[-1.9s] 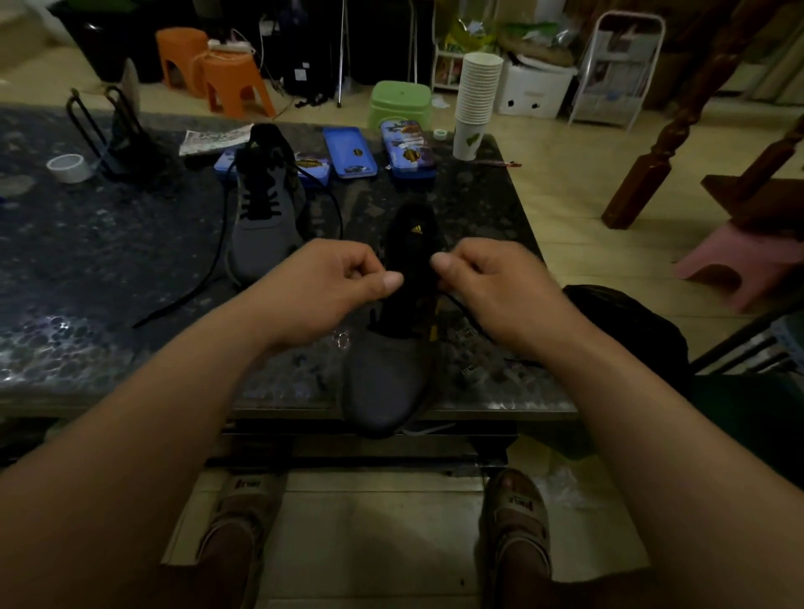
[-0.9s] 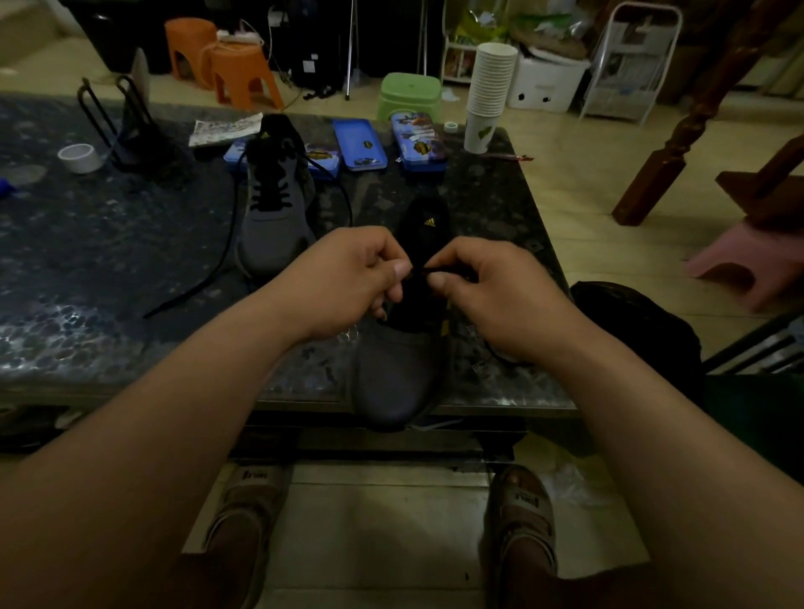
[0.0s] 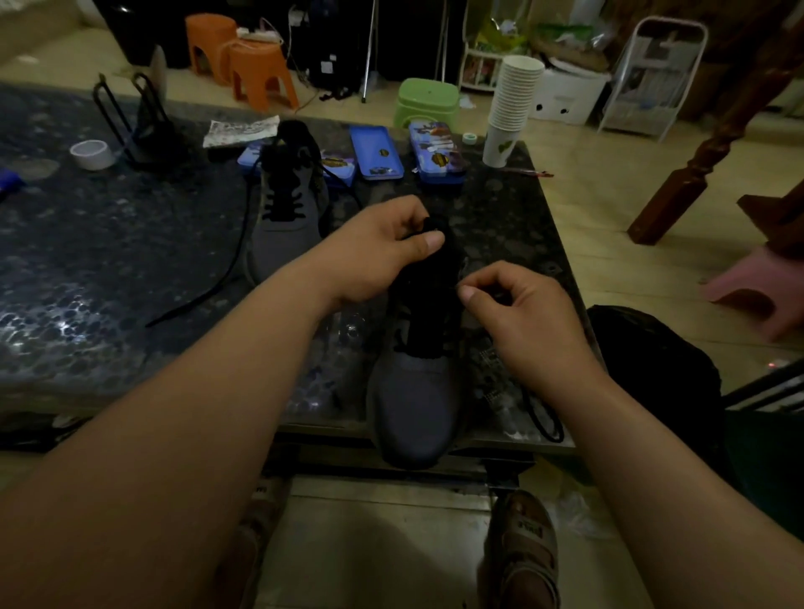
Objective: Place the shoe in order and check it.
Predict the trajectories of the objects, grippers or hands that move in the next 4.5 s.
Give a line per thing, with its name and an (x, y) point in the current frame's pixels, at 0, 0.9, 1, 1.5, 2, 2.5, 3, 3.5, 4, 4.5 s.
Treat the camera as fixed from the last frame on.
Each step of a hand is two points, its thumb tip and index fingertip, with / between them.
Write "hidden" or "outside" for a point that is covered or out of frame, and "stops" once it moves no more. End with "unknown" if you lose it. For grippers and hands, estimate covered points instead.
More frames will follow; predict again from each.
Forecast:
grey and black sneaker: (421, 345) (423, 347) (423, 348) (430, 350) (431, 352) (433, 351) (437, 350) (435, 348) (438, 351) (431, 354)
black shoelace: (442, 308) (440, 309) (440, 309) (444, 310) (442, 315) (440, 313) (436, 309) (432, 309) (438, 298) (400, 269)
left hand: (444, 238)/(427, 246) (441, 235)/(419, 243) (443, 237)/(422, 245) (445, 237)/(425, 244) (447, 238)/(426, 244) (444, 236)/(423, 243) (421, 299)/(421, 284) (420, 287)/(418, 299) (390, 228)/(392, 240) (354, 210)/(357, 223)
right hand: (467, 285)/(458, 290) (462, 292)/(455, 301) (462, 292)/(455, 301) (463, 291)/(455, 298) (455, 285)/(454, 293) (454, 284)/(447, 292) (449, 282)/(448, 296) (445, 282)/(444, 296) (480, 272)/(477, 272) (423, 276)/(417, 274)

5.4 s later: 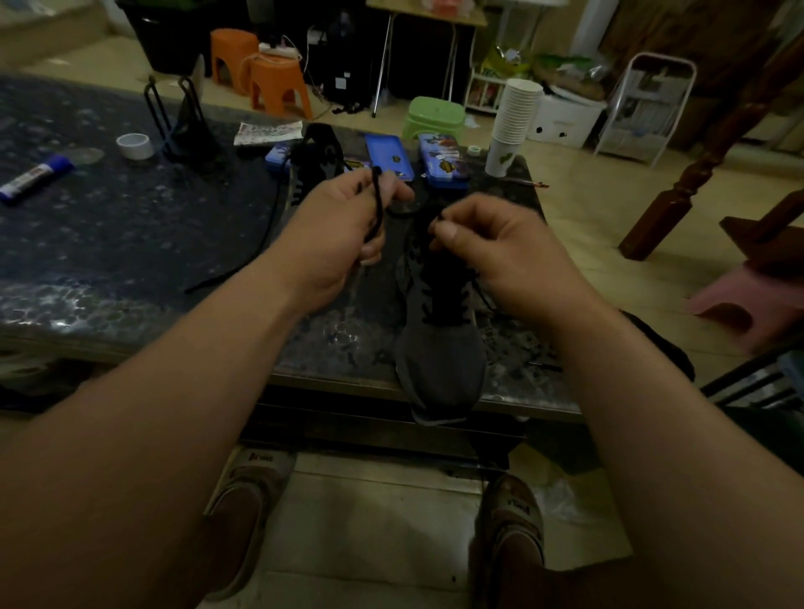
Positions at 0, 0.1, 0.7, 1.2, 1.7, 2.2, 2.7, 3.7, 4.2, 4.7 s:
grey and black sneaker: (441, 314) (441, 317) (445, 315) (448, 317) (450, 344) (436, 309) (431, 302) (427, 309) (434, 312) (437, 307)
black shoelace: (421, 226) (429, 213) (446, 291) (452, 282) (472, 351) (467, 306) (436, 259) (427, 274) (426, 279) (438, 290)
left hand: (389, 178)/(404, 203) (406, 194)/(419, 217) (399, 266)/(401, 272) (396, 238)/(412, 255) (431, 184)/(452, 169) (431, 281)/(423, 248) (429, 252)/(410, 260) (412, 258)/(417, 263) (415, 256)/(414, 263) (415, 259)/(405, 275)
right hand: (443, 231)/(436, 233) (463, 193)/(456, 200) (468, 294)/(482, 316) (482, 256)/(477, 244) (442, 237)/(431, 249) (474, 280)/(466, 289) (442, 238)/(436, 241) (431, 249)/(430, 253) (430, 250)/(426, 246) (468, 231)/(460, 204)

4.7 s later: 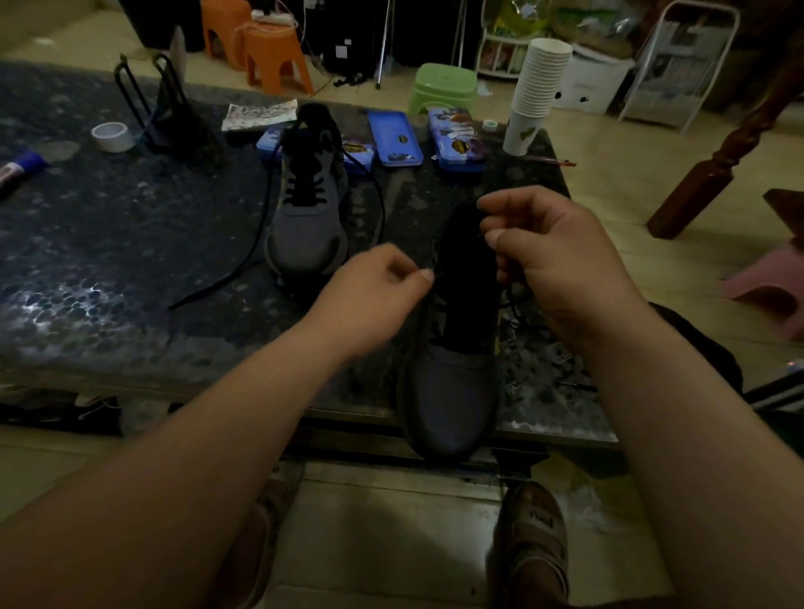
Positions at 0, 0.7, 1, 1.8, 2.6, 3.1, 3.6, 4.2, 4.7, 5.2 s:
black shoelace: (455, 308) (452, 304) (405, 265) (464, 305) (481, 307) (449, 295) (459, 310) (466, 299) (481, 295) (480, 304)
left hand: (427, 271)/(415, 290) (428, 275)/(413, 291) (383, 245)/(357, 272) (447, 284)/(451, 261) (494, 235)/(469, 288) (403, 246)/(390, 225) (441, 273)/(423, 292) (454, 265)/(448, 280) (487, 259)/(475, 266) (489, 265)/(477, 272)
right hand: (491, 238)/(483, 206) (471, 252)/(459, 215) (505, 244)/(489, 233) (501, 301)/(506, 290) (514, 249)/(513, 260) (501, 269)/(496, 283) (502, 277)/(488, 280) (514, 248)/(519, 276) (509, 270)/(505, 285) (508, 268)/(503, 283)

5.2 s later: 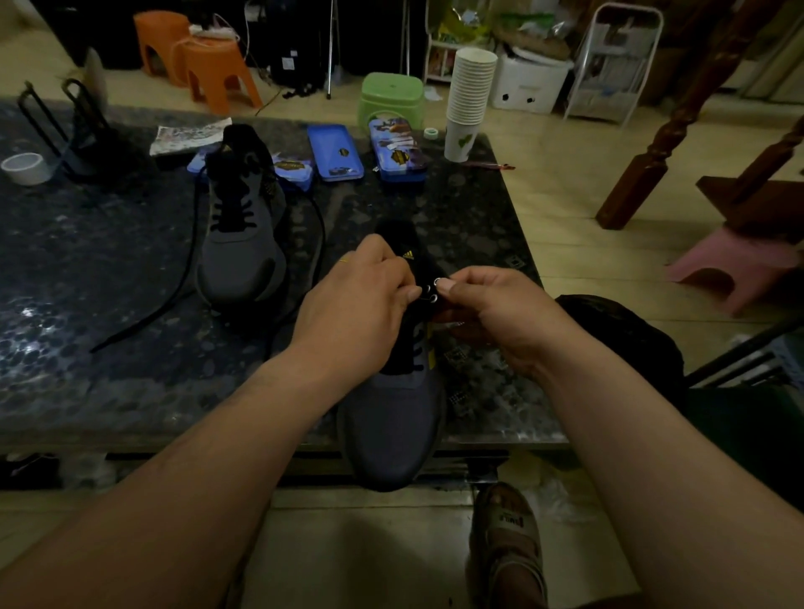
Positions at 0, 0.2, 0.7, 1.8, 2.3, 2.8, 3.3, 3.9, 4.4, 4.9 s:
grey and black sneaker: (397, 364) (399, 365) (396, 365) (395, 369) (393, 346) stops
black shoelace: (412, 320) (414, 321) (417, 317) (487, 287) (501, 309) (478, 327) (483, 309) (472, 338) (485, 302) (488, 331)
left hand: (417, 281)/(407, 289) (417, 280)/(407, 290) (419, 276)/(411, 287) (421, 302)/(400, 277) (498, 334)/(473, 359) (476, 361)/(468, 321) (460, 330)/(452, 321) (457, 360)/(466, 318) (489, 340)/(482, 332) (465, 370)/(461, 394)
right hand: (437, 282)/(433, 297) (436, 281)/(434, 298) (431, 297)/(431, 303) (532, 275)/(539, 296) (511, 272)/(504, 295) (476, 295)/(482, 309) (477, 316)/(452, 316) (464, 360)/(462, 350) (468, 342)/(473, 336) (513, 283)/(508, 261)

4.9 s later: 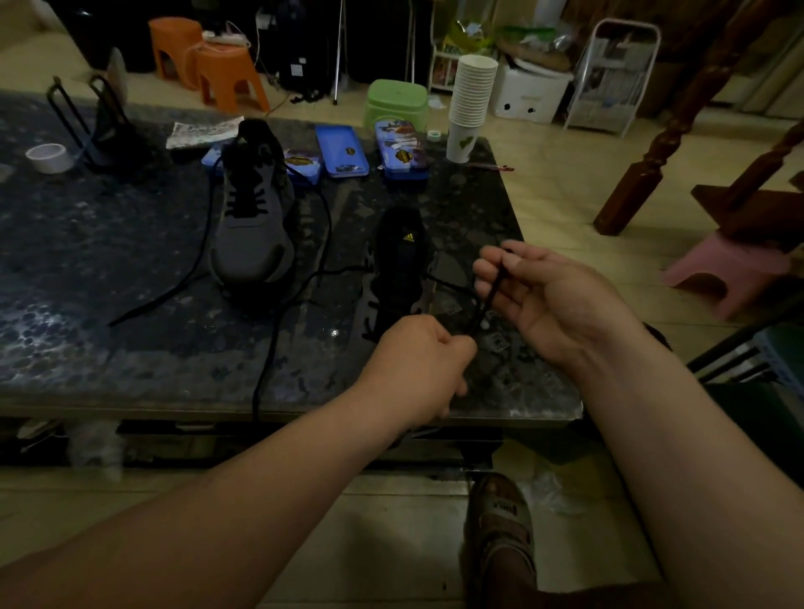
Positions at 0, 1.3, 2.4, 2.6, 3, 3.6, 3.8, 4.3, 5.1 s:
grey and black sneaker: (393, 308) (393, 308) (393, 324) (392, 326) (388, 328) (385, 329) (388, 330) (402, 334) (395, 328)
black shoelace: (482, 308) (436, 268) (456, 298) (451, 294) (398, 291) (390, 289) (391, 289) (392, 293) (380, 283)
left hand: (461, 342)/(456, 366) (419, 215)/(412, 214) (394, 251)/(357, 269) (380, 260)/(354, 277) (361, 268)/(362, 276) (361, 268)/(362, 274) (362, 267)/(363, 273) (362, 271)/(361, 276) (345, 250)/(325, 261)
right hand: (507, 263)/(502, 246) (459, 207)/(456, 200) (462, 209)/(456, 215) (440, 218)/(436, 226) (399, 250)/(398, 260) (392, 248)/(392, 258) (387, 250)/(389, 257) (388, 255)/(382, 253) (410, 231)/(406, 232)

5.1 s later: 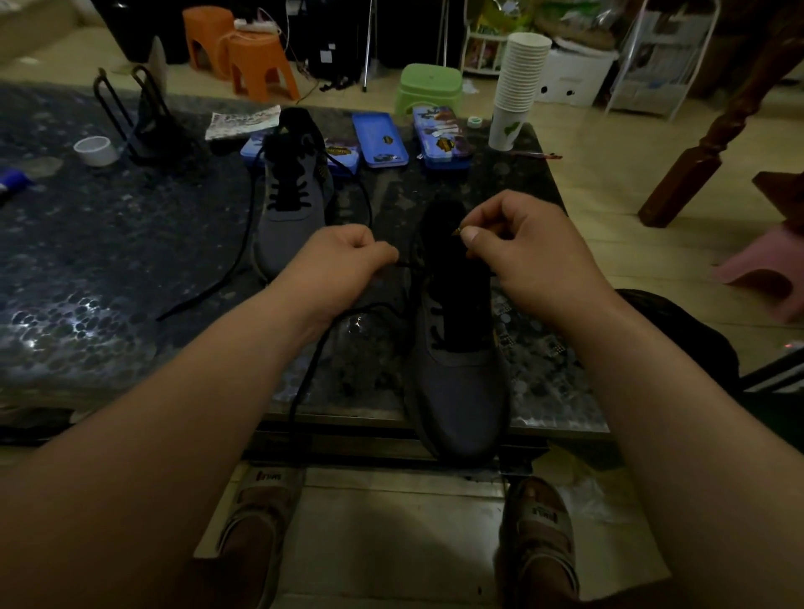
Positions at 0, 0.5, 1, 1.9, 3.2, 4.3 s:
grey and black sneaker: (457, 335) (455, 336) (439, 327) (444, 330) (442, 373) (442, 373)
black shoelace: (433, 283) (434, 292) (398, 260) (430, 298) (404, 381) (455, 334)
left hand: (395, 247)/(377, 259) (413, 267)/(396, 283) (358, 249)/(334, 260) (405, 279)/(394, 290) (422, 287)/(444, 266) (457, 306)/(470, 294)
right hand: (468, 227)/(464, 228) (472, 227)/(459, 213) (477, 230)/(471, 242) (477, 249)/(477, 232) (404, 314)/(391, 330) (456, 309)/(458, 310)

